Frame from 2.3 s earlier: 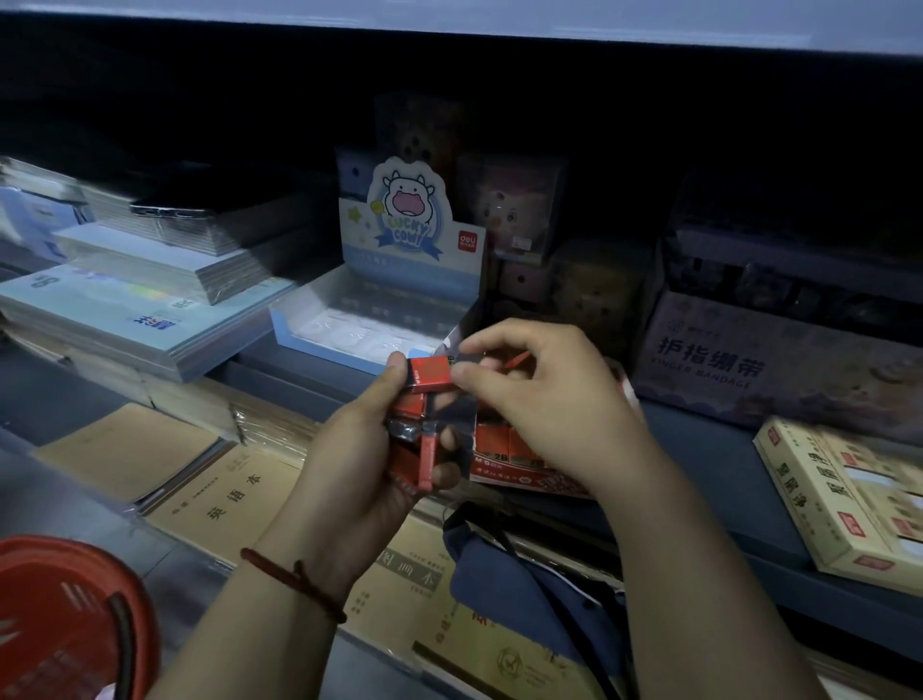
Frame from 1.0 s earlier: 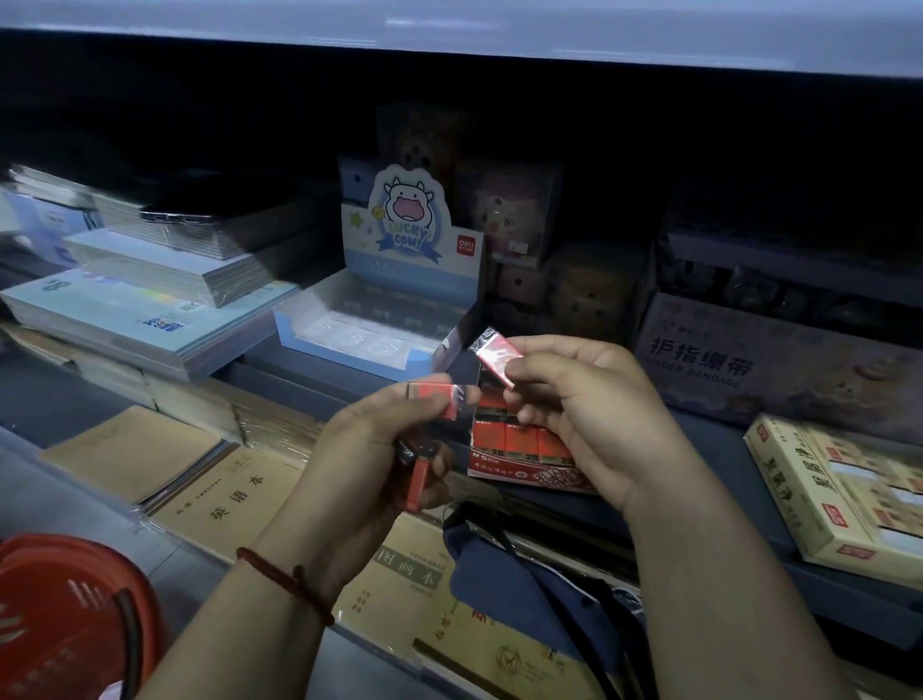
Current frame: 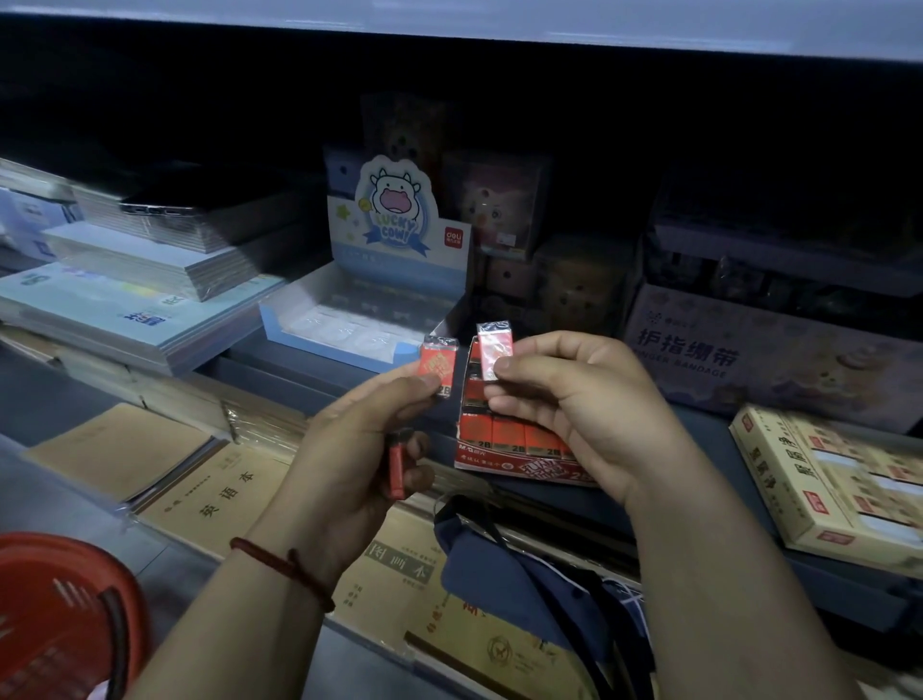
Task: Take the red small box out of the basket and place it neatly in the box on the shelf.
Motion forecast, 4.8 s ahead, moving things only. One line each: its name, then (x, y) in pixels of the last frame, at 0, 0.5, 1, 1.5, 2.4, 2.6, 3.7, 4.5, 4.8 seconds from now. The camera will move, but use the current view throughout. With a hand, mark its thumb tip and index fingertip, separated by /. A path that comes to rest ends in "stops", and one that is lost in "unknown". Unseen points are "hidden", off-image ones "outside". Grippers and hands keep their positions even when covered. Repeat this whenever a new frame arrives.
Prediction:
small red eraser: (495, 349) (559, 366) hidden hidden hidden hidden hidden hidden hidden
small red eraser: (437, 367) (454, 368) (439, 365) (444, 361) (499, 349) (562, 344) hidden hidden hidden
small red eraser: hidden hidden hidden hidden (385, 400) (395, 403) (414, 388) (461, 355) (498, 345)
left hand: (443, 387)/(453, 374) (457, 385)/(472, 386) (447, 381)/(455, 387) (452, 381)/(465, 383) (396, 344)/(417, 357) (395, 337)/(419, 343) (414, 364)/(436, 356) (397, 412)/(386, 345) (393, 396)/(407, 376)
right hand: (496, 369)/(500, 361) (560, 363)/(573, 357) (536, 348)/(548, 369) (449, 361)/(448, 358) (508, 346)/(509, 343) (568, 332)/(575, 335) (494, 345)/(480, 317) (483, 344)/(474, 331) (520, 331)/(509, 320)

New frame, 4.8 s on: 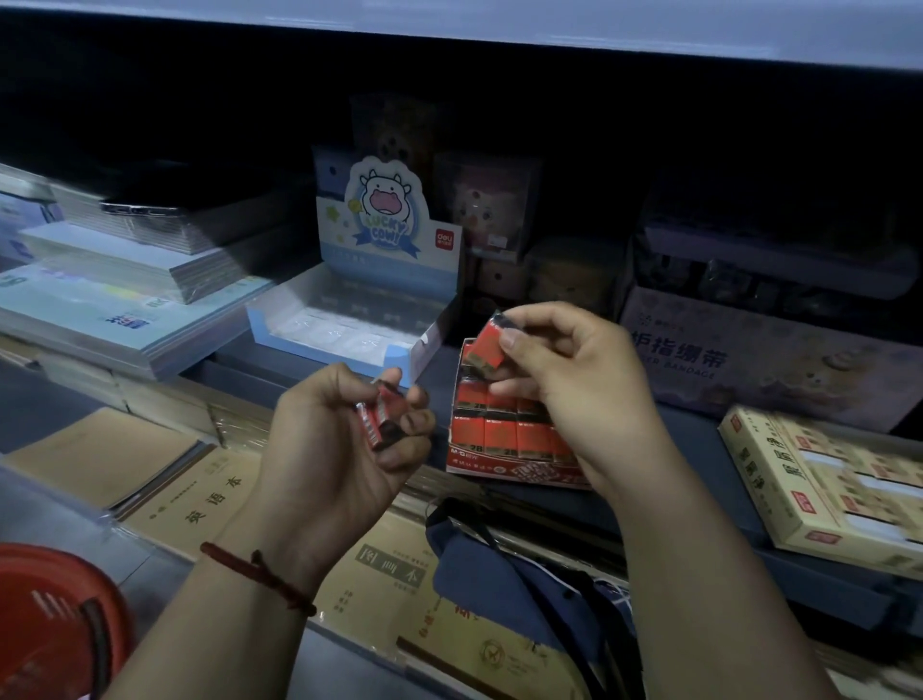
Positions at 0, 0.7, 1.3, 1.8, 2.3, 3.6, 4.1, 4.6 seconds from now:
small red eraser: (391, 406) (404, 387) (412, 390) (443, 362) (511, 369) hidden hidden hidden
small red eraser: (371, 426) (378, 417) (381, 414) (389, 416) (383, 420) (423, 378) (519, 388) hidden
left hand: (384, 400)/(399, 380) (413, 393)/(426, 360) (411, 380)/(433, 356) (393, 362)/(439, 361) (388, 430)/(450, 382) (415, 386)/(421, 372) (500, 434)/(472, 383) (498, 480)/(474, 382)
right hand: (512, 333)/(502, 323) (601, 352)/(595, 373) (571, 335)/(567, 338) (445, 355)/(455, 344) (507, 373)/(503, 353) (459, 369)/(468, 363) (516, 362)/(529, 358) (565, 349)/(567, 354)

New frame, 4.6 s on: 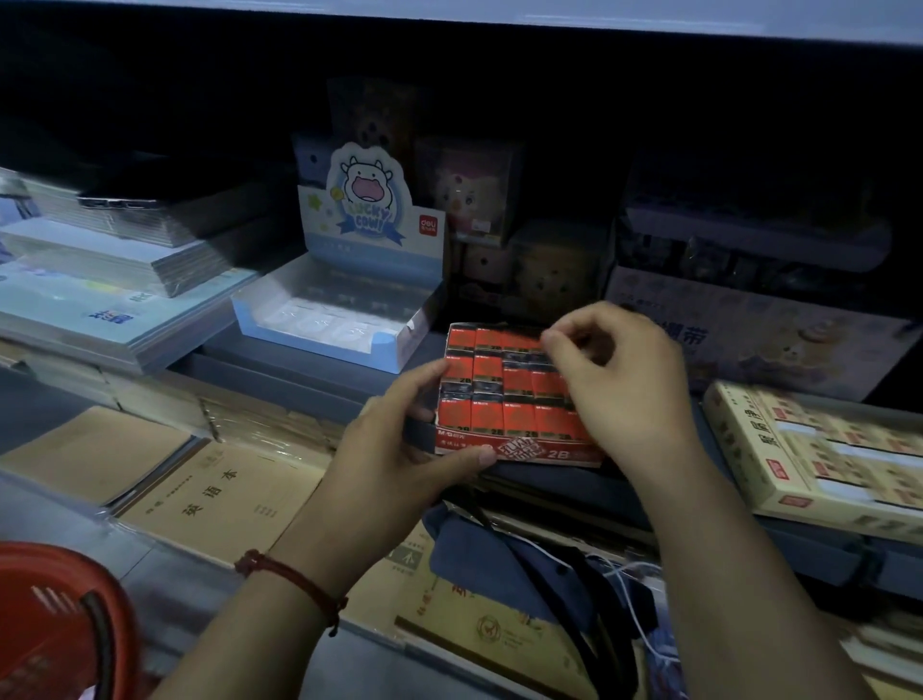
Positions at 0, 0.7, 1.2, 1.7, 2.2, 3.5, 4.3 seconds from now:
red cardboard eraser box: (516, 398) (502, 407) (497, 407) stops
left hand: (486, 459)/(459, 365) (448, 493)/(437, 396) (454, 486)/(433, 400) (477, 487)/(447, 364) (478, 496)/(447, 370) (488, 485)/(449, 365) (446, 418)/(461, 341)
right hand: (548, 330)/(550, 335) (539, 504)/(573, 386) (526, 499)/(567, 371) (520, 396)/(529, 319) (512, 389)/(506, 338) (500, 380)/(489, 320) (499, 385)/(489, 328)

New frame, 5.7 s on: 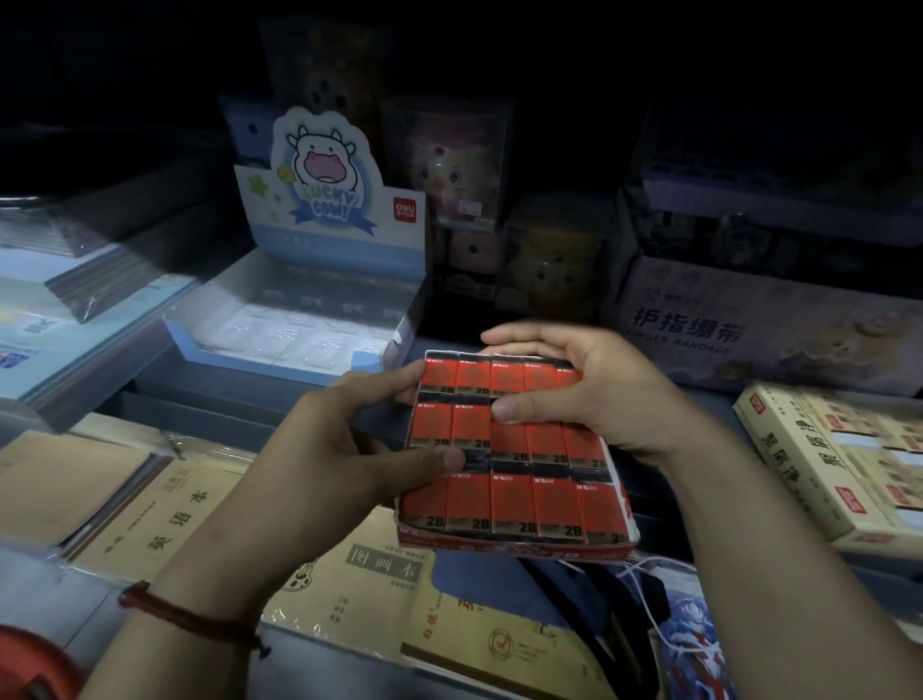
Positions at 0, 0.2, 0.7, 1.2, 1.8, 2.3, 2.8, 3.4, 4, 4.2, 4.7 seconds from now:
left hand: (467, 463)/(477, 368) (460, 467)/(473, 371) (451, 476)/(448, 366) (454, 476)/(443, 363) (433, 551)/(450, 397) (425, 573)/(448, 377) (424, 577)/(442, 380) (428, 563)/(443, 388) (423, 575)/(441, 391) (428, 577)/(447, 393) (426, 582)/(447, 394)
right hand: (501, 413)/(487, 340) (509, 415)/(492, 333) (518, 414)/(507, 353) (521, 415)/(512, 341) (568, 425)/(557, 353) (563, 422)/(555, 354) (522, 410)/(522, 336) (530, 418)/(522, 337) (528, 417)/(522, 351) (558, 424)/(553, 344) (573, 424)/(565, 351)

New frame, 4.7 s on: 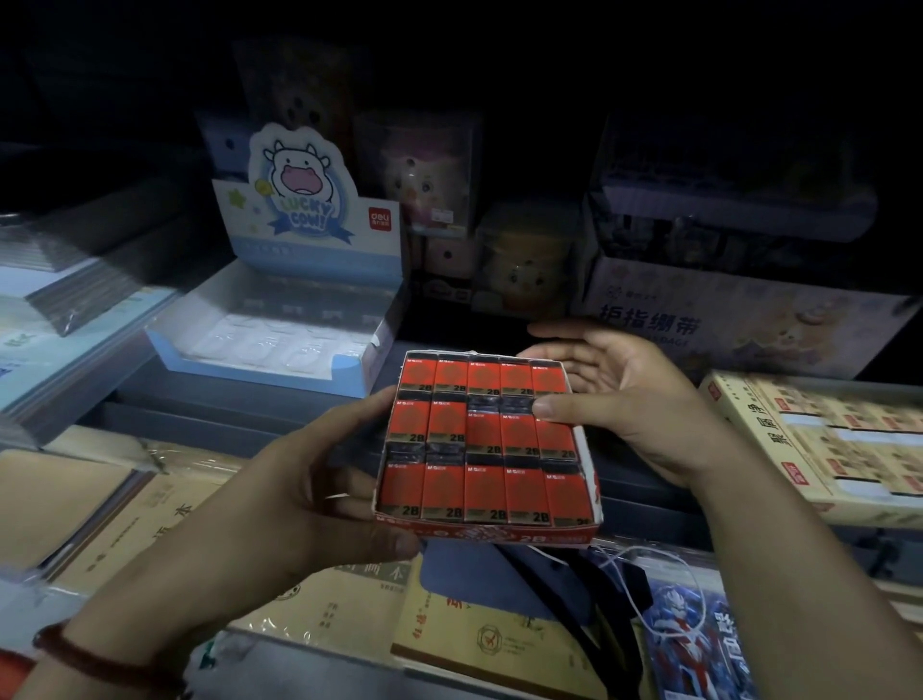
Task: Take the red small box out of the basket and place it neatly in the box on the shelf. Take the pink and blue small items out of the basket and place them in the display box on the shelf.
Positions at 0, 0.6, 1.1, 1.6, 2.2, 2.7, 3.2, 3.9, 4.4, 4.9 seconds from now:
red cardboard eraser box: (485, 446) (485, 446) (486, 446) (475, 425) (475, 397) (475, 367) (478, 380) (478, 380) hidden hidden
left hand: (406, 567)/(423, 390) (402, 560)/(413, 390) (418, 570)/(423, 386) (415, 510)/(393, 425) (418, 444)/(402, 429) (420, 390)/(415, 366) (396, 538)/(363, 459) outside outside outside
right hand: (544, 415)/(536, 348) (545, 417)/(531, 343) (533, 400)/(519, 338) (540, 328)/(539, 350) (559, 365)/(547, 361) (553, 343)/(543, 354) (532, 451)/(541, 396) outside outside outside

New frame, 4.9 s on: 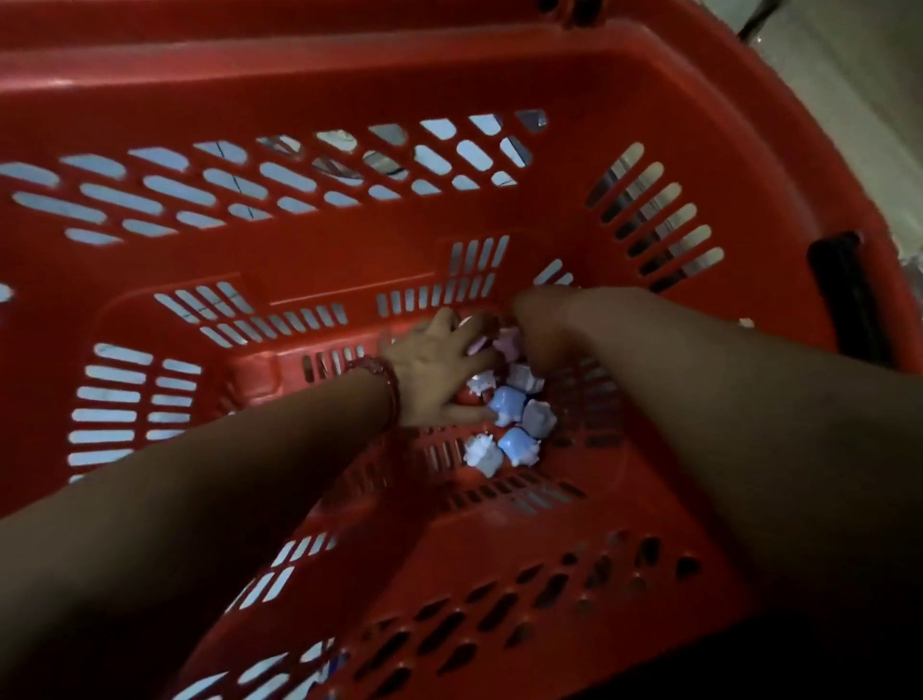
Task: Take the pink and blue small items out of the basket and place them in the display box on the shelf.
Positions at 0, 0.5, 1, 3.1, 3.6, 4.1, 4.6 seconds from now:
handful of pink and blue cow-shaped items: (495, 359) (473, 360) (446, 354) (414, 362) (464, 259) hidden hidden
left hand: (496, 410)/(492, 356) (479, 389)/(480, 339) (454, 367)/(462, 330) (435, 320)/(459, 342) (488, 201)/(513, 242) unknown
right hand: (530, 362)/(520, 337) (508, 392)/(489, 333) (499, 393)/(486, 355) (447, 329)/(400, 307) (566, 190)/(522, 167) unknown

